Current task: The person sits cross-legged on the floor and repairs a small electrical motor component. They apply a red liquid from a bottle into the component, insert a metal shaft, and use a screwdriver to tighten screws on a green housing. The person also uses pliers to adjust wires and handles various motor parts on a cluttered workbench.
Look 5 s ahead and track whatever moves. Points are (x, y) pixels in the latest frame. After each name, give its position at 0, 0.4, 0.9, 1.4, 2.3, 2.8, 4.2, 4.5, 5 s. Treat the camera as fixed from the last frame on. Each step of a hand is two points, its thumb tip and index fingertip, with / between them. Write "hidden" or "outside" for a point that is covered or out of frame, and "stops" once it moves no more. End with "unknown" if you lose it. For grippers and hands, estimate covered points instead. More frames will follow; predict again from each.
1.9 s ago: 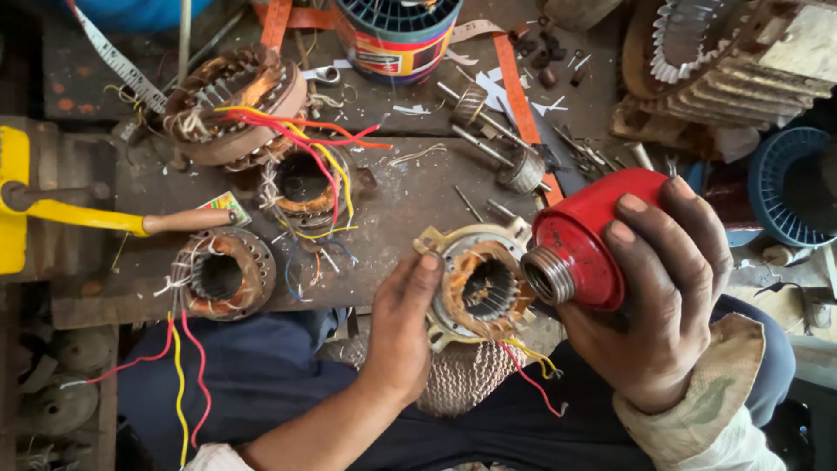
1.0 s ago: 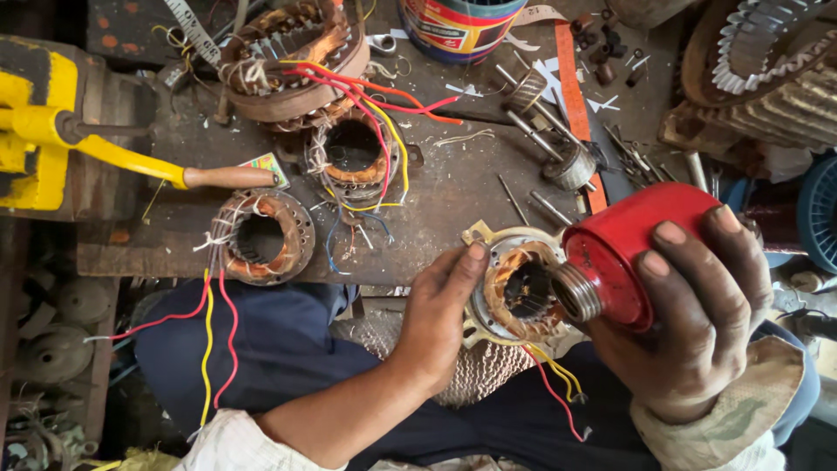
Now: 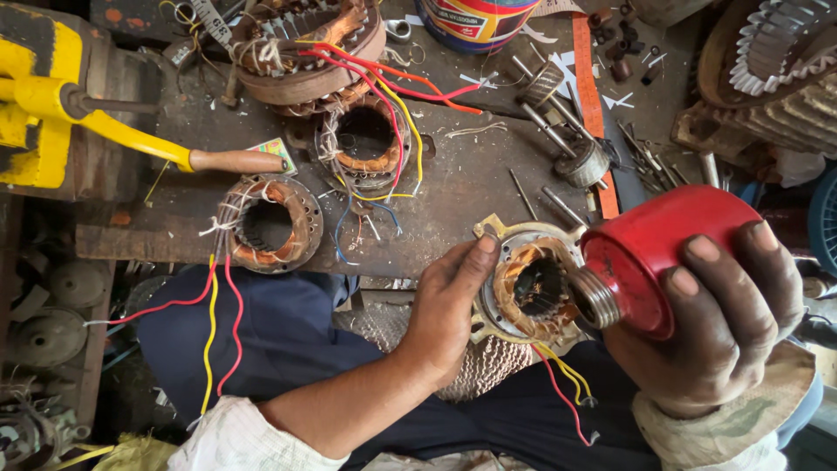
red bottle: (664, 259) (663, 263) (659, 265) (654, 272) (587, 223) (528, 200) (510, 189) stops
copper-wound stator in flanged housing: (534, 287) (530, 286) (526, 289) (526, 290) (432, 262) (416, 262) (413, 265) (408, 266) (450, 301)
metal rotor with shaft: (568, 212) (568, 212) (568, 212) (568, 212) (568, 212) (568, 212) (621, 220) (618, 231) (582, 300)
left hand: (482, 244)/(511, 248) (482, 245)/(511, 248) (479, 249)/(510, 254) (482, 250)/(508, 256) (386, 238)/(401, 231) (364, 233)/(386, 226) (356, 245)/(389, 235) (347, 245)/(384, 234) (431, 343)/(404, 268)
right hand: (608, 295)/(673, 271) (609, 296)/(669, 284) (611, 299)/(659, 290) (605, 309)/(659, 292) (537, 264)/(631, 178) (487, 245)/(568, 163) (646, 174)/(629, 173) (650, 197)/(640, 173) (626, 277)/(633, 249)

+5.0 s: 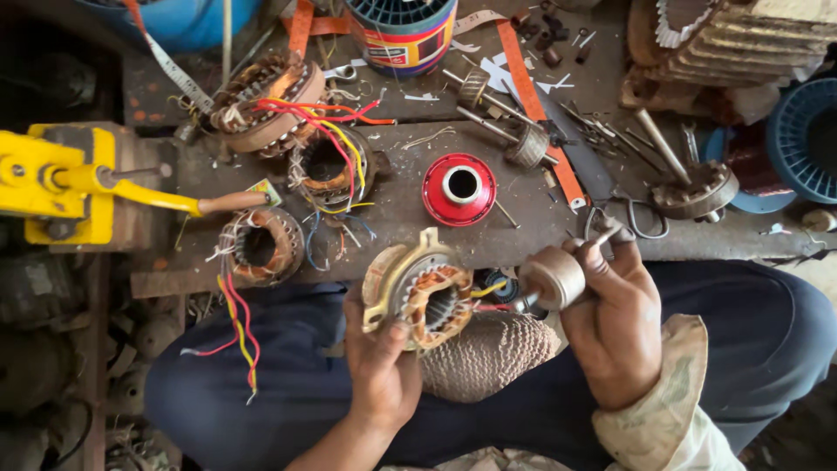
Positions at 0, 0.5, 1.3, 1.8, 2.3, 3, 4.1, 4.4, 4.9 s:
copper-wound stator in flanged housing: (418, 294) (408, 288) (402, 286) (418, 300) (423, 293) (429, 290) (434, 292) (439, 301) (452, 301)
metal rotor with shaft: (552, 277) (540, 289) (485, 287) (467, 303) (461, 302) (467, 309) (445, 315) (445, 313) (457, 309)
left hand: (396, 329)/(381, 273) (426, 349)/(354, 287) (446, 333)/(353, 250) (459, 351)/(367, 275) (456, 345)/(368, 276) (457, 341)/(373, 259) (415, 320)/(403, 266) (403, 302)/(410, 272) (415, 299)/(430, 275)
right hand: (592, 248)/(595, 221) (576, 273)/(564, 266) (558, 282)/(542, 284) (533, 293)/(523, 294) (524, 296)/(516, 297) (515, 308)/(510, 304) (475, 342)/(492, 309) (497, 352)/(504, 316) (504, 331)/(489, 334)

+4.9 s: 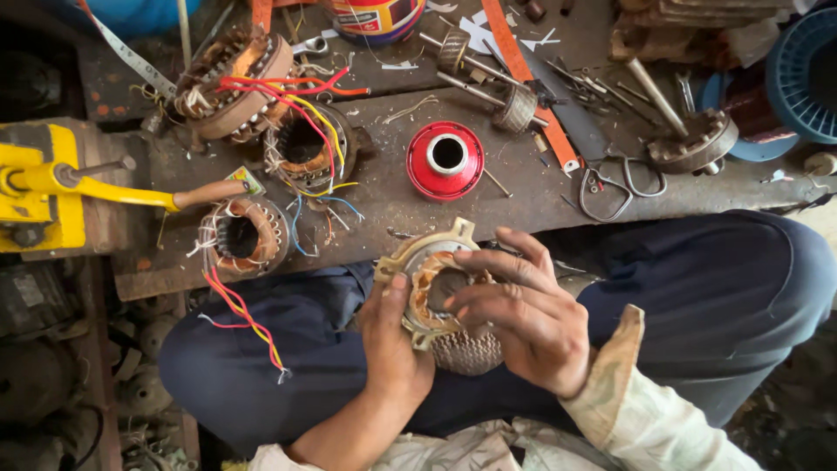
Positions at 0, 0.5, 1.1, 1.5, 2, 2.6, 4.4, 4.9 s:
copper-wound stator in flanged housing: (435, 284) (451, 295) (459, 298) (461, 298) (463, 301) (446, 290) (434, 229) (439, 216)
metal rotor with shaft: (447, 290) (455, 302) (463, 303) (465, 300) (464, 304) (447, 294) (436, 229) (441, 215)
left hand: (395, 284)/(411, 258) (397, 287)/(427, 268) (406, 291)/(437, 277) (418, 291)/(440, 273) (407, 289)/(443, 282) (392, 283)/(427, 269) (394, 193)/(398, 195) (394, 189)/(395, 193)
right hand: (485, 311)/(466, 316) (459, 414)/(515, 293) (456, 388)/(508, 259) (498, 328)/(475, 318) (465, 385)/(504, 264) (510, 244)/(544, 160) unknown

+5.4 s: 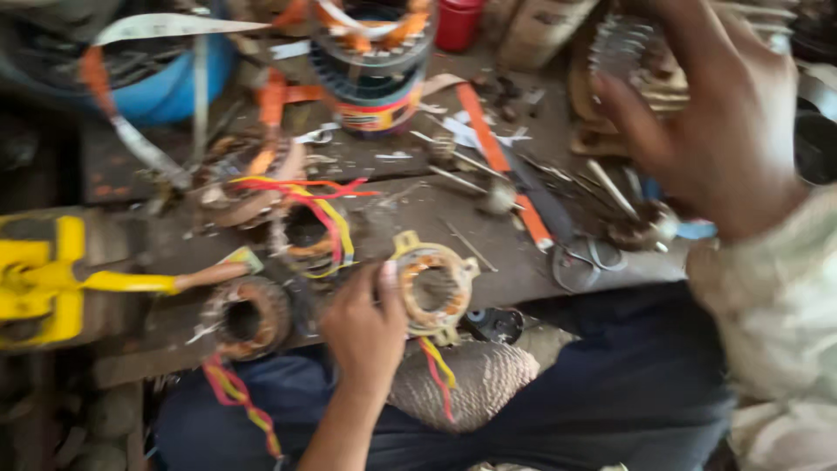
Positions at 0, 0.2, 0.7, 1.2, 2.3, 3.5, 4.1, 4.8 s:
copper-wound stator in flanged housing: (432, 287) (418, 289) (413, 289) (415, 288) (405, 297) (419, 285) stops
metal rotor with shaft: (433, 287) (418, 290) (417, 291) (416, 290) (409, 297) (420, 284) (416, 286) (409, 296)
left hand: (383, 265)/(380, 261) (375, 273)/(373, 258) (381, 279)/(376, 258) (436, 330)/(394, 265) (435, 326)/(387, 262) (440, 328)/(379, 257) (440, 330)/(380, 257) (442, 335)/(380, 262)

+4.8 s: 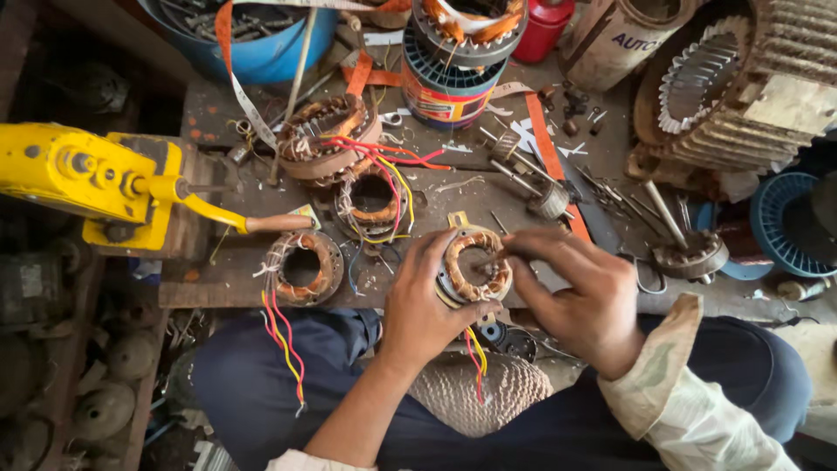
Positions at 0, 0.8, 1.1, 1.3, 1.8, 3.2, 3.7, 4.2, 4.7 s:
green round motor cover: hidden hidden hidden hidden hidden outside outside outside (602, 341)
left hand: (498, 310)/(455, 229) (497, 303)/(449, 223) (502, 306)/(448, 224) (504, 308)/(441, 230) (509, 305)/(435, 243) unknown
right hand: (516, 263)/(514, 240) (499, 272)/(518, 222) (610, 263)/(629, 231) (602, 289)/(615, 258) (587, 303)/(607, 277) outside (827, 244)/outside outside (605, 389)/(652, 354)

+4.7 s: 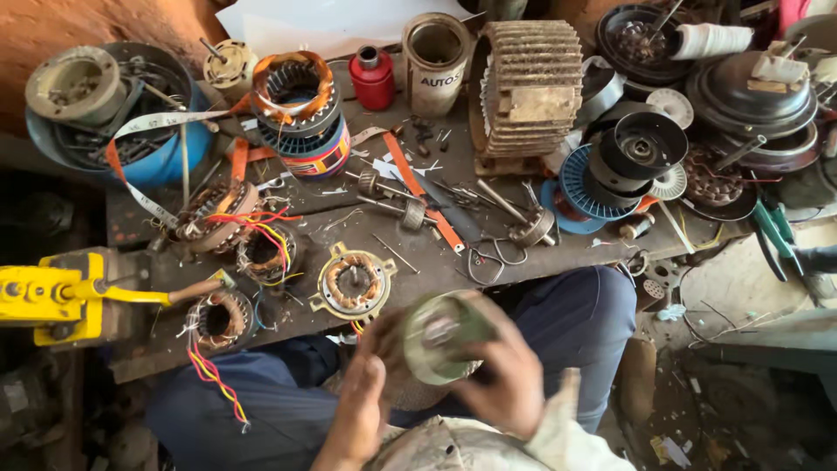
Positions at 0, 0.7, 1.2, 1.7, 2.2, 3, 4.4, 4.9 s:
red bottle: (373, 77) (373, 77) (360, 62) (400, 112) (457, 301) (403, 283) (421, 272) (430, 266)
green round motor cover: (445, 339) (256, 402) (288, 402) (302, 395) (355, 336) (361, 328) (386, 317) (394, 312)
left hand: (367, 359)/(383, 324) (200, 448)/(236, 386) (216, 412)/(255, 360) (243, 411)/(272, 362) (318, 365)/(324, 326) (320, 352)/(334, 313) (355, 340)/(360, 311) (358, 334)/(369, 303)
right hand: (451, 378)/(469, 341) (393, 128)/(404, 96) (336, 77)/(378, 47) (377, 141)/(404, 87) (436, 337)/(471, 266) (392, 327)/(362, 296) (405, 318)/(368, 298) (415, 308)/(377, 288)

